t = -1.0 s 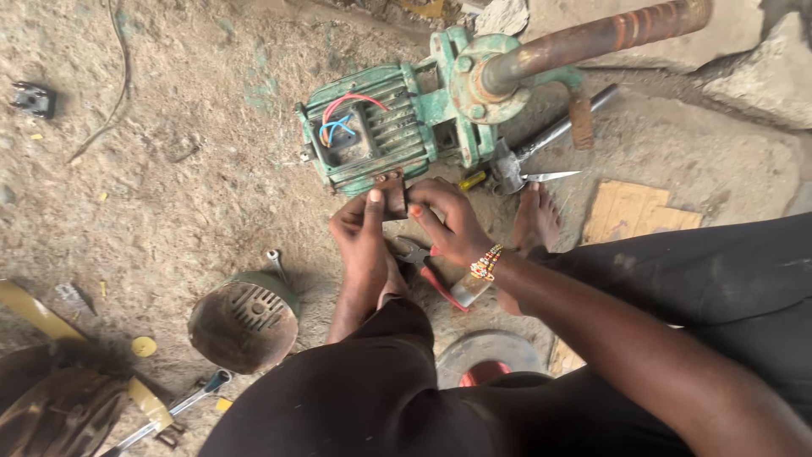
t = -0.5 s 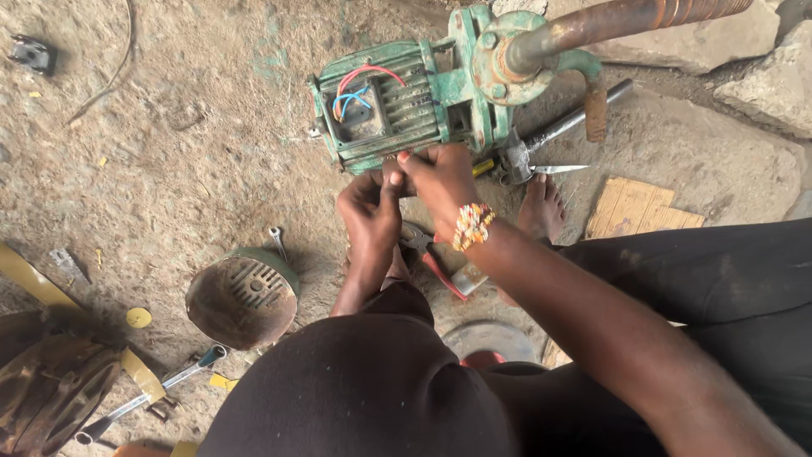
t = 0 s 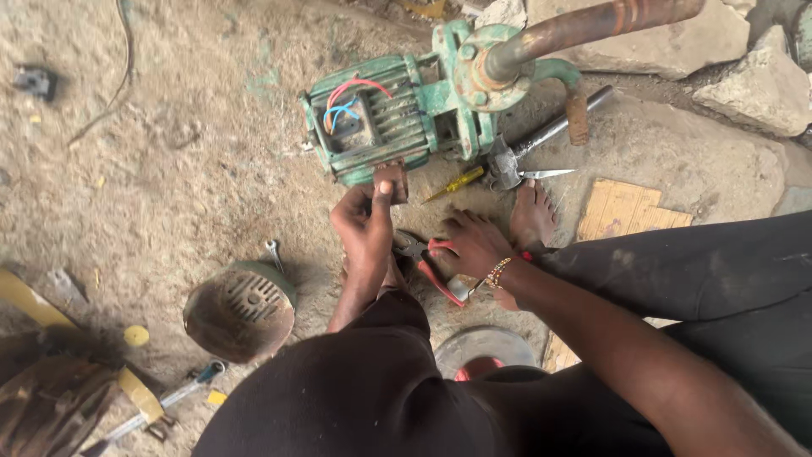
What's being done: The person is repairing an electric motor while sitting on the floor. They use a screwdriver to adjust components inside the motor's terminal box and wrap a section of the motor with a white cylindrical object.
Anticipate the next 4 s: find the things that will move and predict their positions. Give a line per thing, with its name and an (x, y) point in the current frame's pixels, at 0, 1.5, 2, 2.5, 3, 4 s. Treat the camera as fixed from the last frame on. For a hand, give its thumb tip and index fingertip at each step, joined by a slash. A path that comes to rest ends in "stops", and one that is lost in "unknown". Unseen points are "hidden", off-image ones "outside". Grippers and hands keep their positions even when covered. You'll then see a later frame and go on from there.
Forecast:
white cylindrical capacitor with wires: (463, 284) (448, 187) (439, 189) (431, 182) (430, 180) (418, 181)
left hand: (385, 183)/(390, 199) (381, 190)/(379, 179) stops
right hand: (433, 255)/(445, 226) (446, 206)/(441, 166) (452, 211)/(434, 166) (457, 209)/(438, 165) (461, 204)/(441, 159) (460, 203)/(431, 160)

